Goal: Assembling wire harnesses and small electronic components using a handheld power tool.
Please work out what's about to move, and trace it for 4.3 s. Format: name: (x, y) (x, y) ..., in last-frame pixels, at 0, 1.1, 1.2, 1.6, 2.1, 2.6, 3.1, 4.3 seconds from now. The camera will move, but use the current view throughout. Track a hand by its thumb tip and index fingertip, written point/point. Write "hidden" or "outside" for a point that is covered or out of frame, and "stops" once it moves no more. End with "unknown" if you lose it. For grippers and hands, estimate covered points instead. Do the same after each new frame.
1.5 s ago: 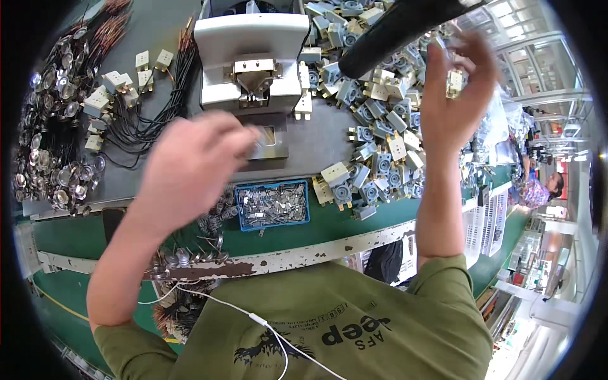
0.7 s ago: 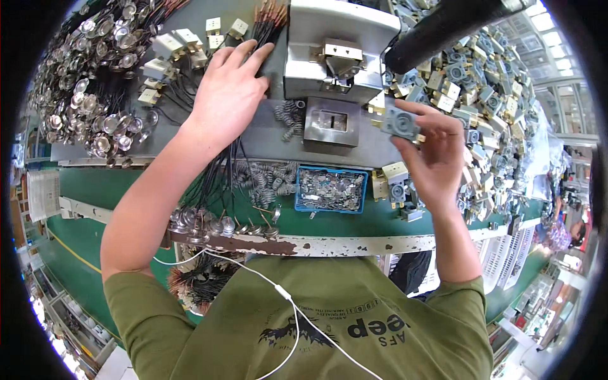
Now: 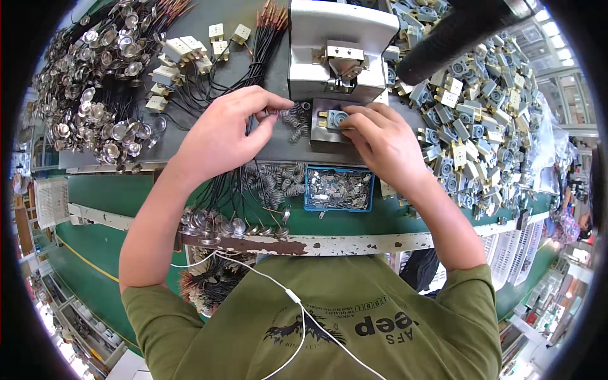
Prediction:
black wire with round metal cap: hidden hidden hidden hidden (293, 141) (323, 135) (366, 162) (350, 136)
small metal coil spring: (275, 111) (304, 112) (299, 114) (238, 82) (236, 98) hidden hidden hidden
left hand: (269, 117)/(284, 105) (279, 120)/(287, 104) (279, 118)/(289, 101) (232, 90)/(241, 71) (237, 101)/(238, 91) (254, 104)/(263, 90) (329, 121)/(338, 114) (308, 144)/(309, 136)
right hand: (349, 133)/(346, 123) (300, 129)/(309, 111) (304, 133)/(312, 118) (262, 193)/(257, 166) (321, 170)/(307, 156) (347, 156)/(336, 133) (352, 178)/(360, 144) (352, 151)/(342, 123)

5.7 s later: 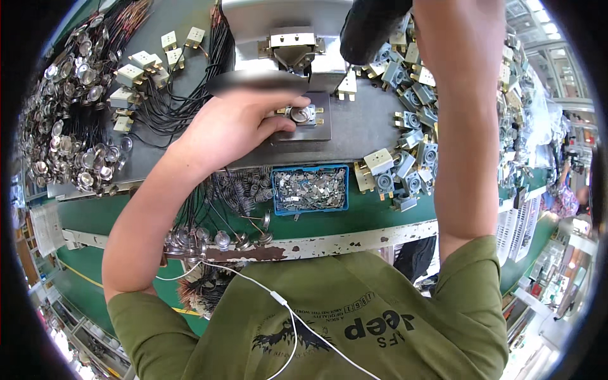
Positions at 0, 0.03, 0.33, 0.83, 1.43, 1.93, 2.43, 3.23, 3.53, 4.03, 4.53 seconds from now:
black electric screwdriver: (375, 21) (378, 21) (422, 18) outside outside outside outside (411, 13) (402, 18) (406, 29) (419, 65)
left hand: (290, 126)/(298, 105) (290, 126)/(298, 105) (289, 126)/(299, 102) (292, 128)/(303, 106) (294, 128)/(302, 107) (295, 128)/(305, 105) (294, 127)/(301, 106) (292, 126)/(300, 104) (292, 126)/(298, 104) (291, 124)/(300, 104) (299, 145)/(311, 129)

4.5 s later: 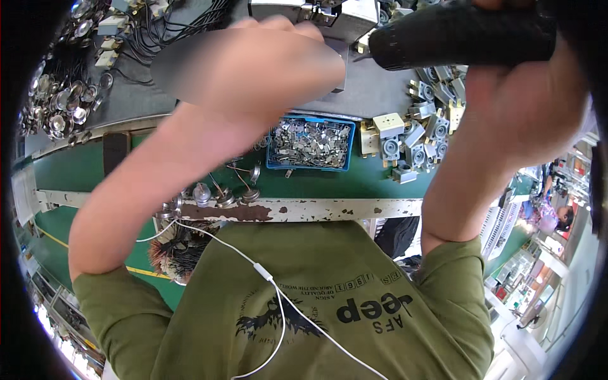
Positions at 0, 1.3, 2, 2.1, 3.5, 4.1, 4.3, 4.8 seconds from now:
gray switch housing with brass tabs: hidden (319, 60) (319, 60) (319, 60) hidden (319, 62) (318, 64) (250, 36)
black electric screwdriver: (465, 36) hidden outside outside outside outside outside outside
left hand: (308, 93)/(325, 78) (316, 158)/(326, 148) (308, 141)/(312, 133) (308, 140)/(312, 132) (283, 77)/(286, 70) (295, 72)/(288, 51) (296, 71)/(289, 51) (299, 64)/(291, 42)

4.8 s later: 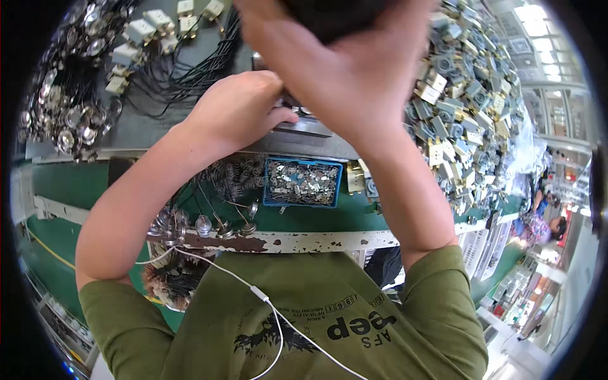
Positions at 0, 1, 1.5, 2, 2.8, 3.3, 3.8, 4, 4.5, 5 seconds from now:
gray switch housing with brass tabs: (254, 86) (124, 49) (119, 51) stops
gray switch housing with brass tabs: hidden hidden (332, 116) (313, 109) (301, 112) (295, 109) (303, 126) stops
black electric screwdriver: (328, 17) (441, 27) stops
small metal coil spring: hidden hidden hidden (245, 104) (238, 111) (240, 112) (254, 118) (256, 115) (250, 110) (255, 110)
left hand: (293, 110)/(287, 89) (123, 59)/(124, 35) (239, 105)/(240, 86) (233, 112)/(237, 98) (232, 121)/(243, 104) (233, 125)/(243, 104) (244, 127)/(246, 109) (239, 123)/(244, 101) (243, 118)/(247, 98) (239, 120)/(252, 85)

